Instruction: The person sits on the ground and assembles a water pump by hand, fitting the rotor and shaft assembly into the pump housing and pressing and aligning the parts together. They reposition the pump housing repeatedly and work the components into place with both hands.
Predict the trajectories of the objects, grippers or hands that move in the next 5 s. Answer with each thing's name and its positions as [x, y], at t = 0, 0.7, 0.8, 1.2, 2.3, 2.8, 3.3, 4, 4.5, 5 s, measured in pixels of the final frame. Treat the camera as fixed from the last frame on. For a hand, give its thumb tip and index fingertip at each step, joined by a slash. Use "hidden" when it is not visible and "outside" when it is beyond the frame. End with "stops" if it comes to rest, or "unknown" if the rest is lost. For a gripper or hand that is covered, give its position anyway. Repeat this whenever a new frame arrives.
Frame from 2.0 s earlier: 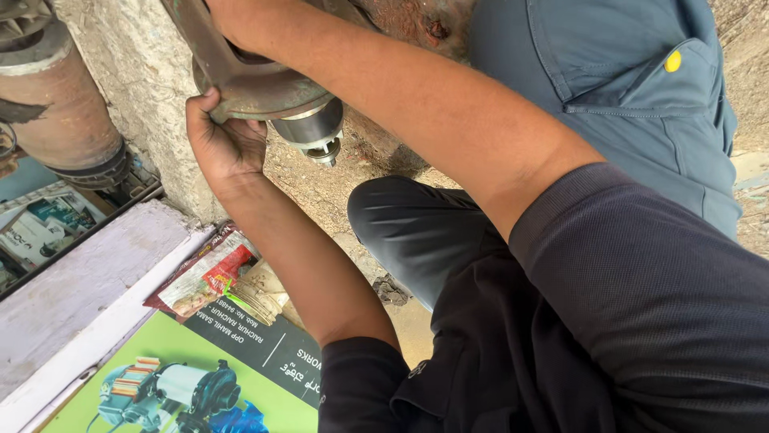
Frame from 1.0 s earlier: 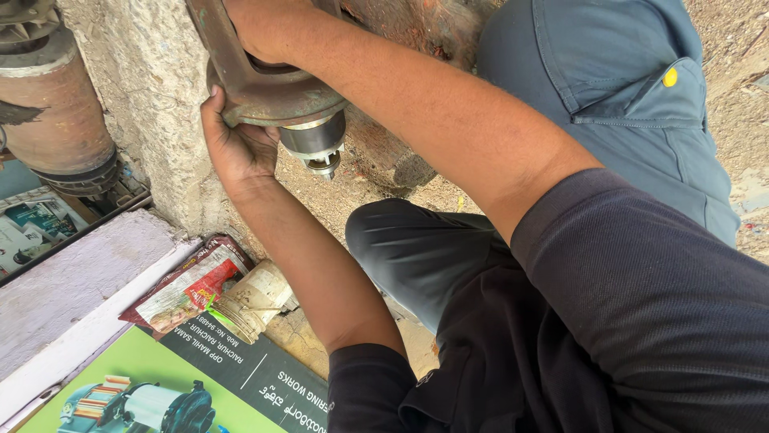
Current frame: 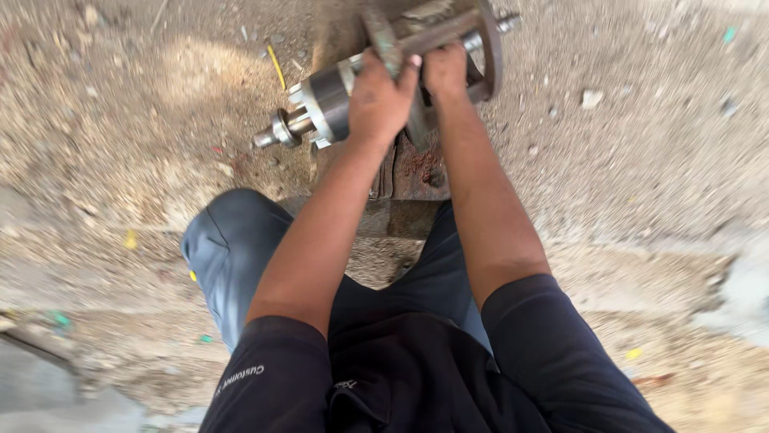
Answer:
rusty pump housing with rotor and shaft: [390, 75] [411, 58] [408, 55] [395, 64] [388, 62] [395, 56] [398, 60] [387, 66] [432, 67] [401, 74]
left hand: [434, 32]/[373, 25] [450, 96]/[408, 68] [451, 94]/[411, 69] [441, 95]/[399, 67] [437, 94]/[396, 66] [442, 100]/[401, 68] [440, 99]/[400, 69] [438, 102]/[393, 68] [317, 171]/[163, 43] unknown

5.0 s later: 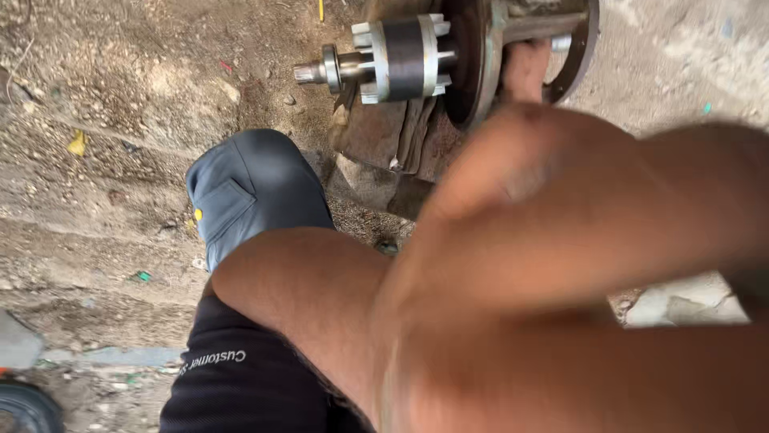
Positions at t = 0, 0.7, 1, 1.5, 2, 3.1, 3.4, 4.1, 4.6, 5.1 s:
right hand: [509, 8]/outside [503, 8]/outside [497, 18]/outside [505, 0]/outside [503, 1]/outside [502, 5]/outside [500, 14]/outside [503, 30]/[495, 22] [500, 28]/[499, 8] [499, 22]/[495, 8]

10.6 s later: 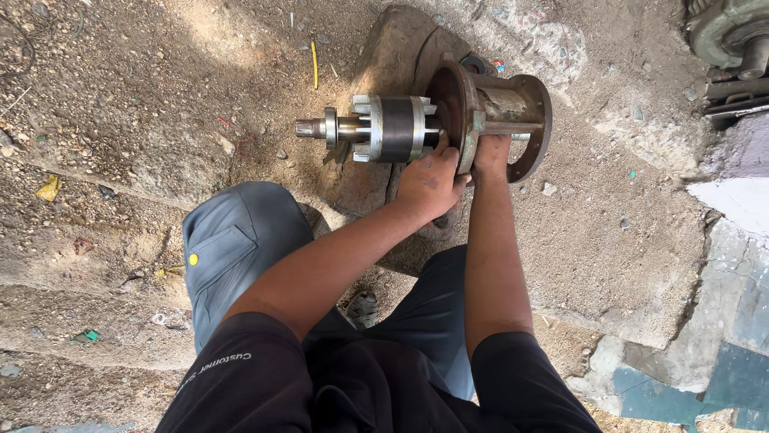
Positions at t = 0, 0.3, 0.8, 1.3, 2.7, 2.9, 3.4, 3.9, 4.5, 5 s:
left hand: [470, 178]/[453, 157] [468, 183]/[452, 160] [465, 188]/[451, 167] [467, 188]/[451, 167] [468, 187]/[452, 164] [469, 185]/[453, 163] [469, 184]/[453, 164] [467, 186]/[452, 164] [470, 168]/[453, 154] [431, 134]/[421, 128]
right hand: [475, 105]/[470, 92] [475, 111]/[472, 99] [476, 114]/[476, 98] [478, 110]/[479, 99] [475, 110]/[470, 95] [475, 110]/[467, 101] [475, 113]/[468, 103] [472, 114]/[467, 112] [498, 146]/[500, 134] [516, 116]/[540, 104]

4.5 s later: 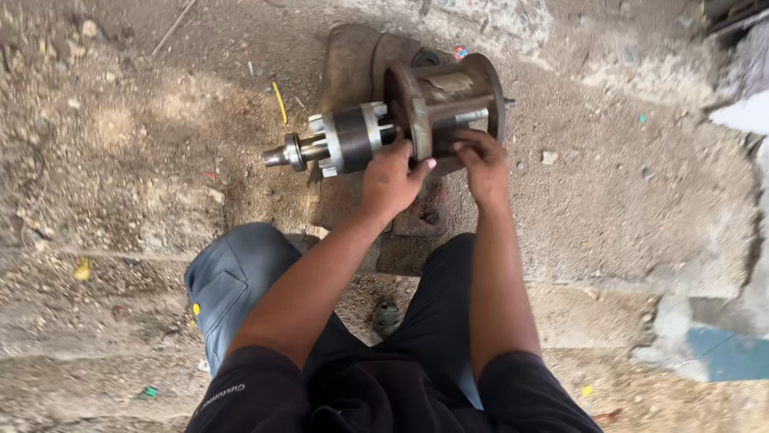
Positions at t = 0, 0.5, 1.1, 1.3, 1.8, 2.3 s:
left hand: [438, 159]/[419, 150] [395, 136]/[386, 133] [381, 138]/[365, 126] [386, 138]/[368, 128] [420, 170]/[396, 156] [443, 152]/[421, 141]
right hand: [459, 131]/[459, 118] [471, 96]/[493, 78] [474, 118]/[490, 105] [442, 142]/[445, 129] [427, 144]/[421, 135] [439, 146]/[432, 141]

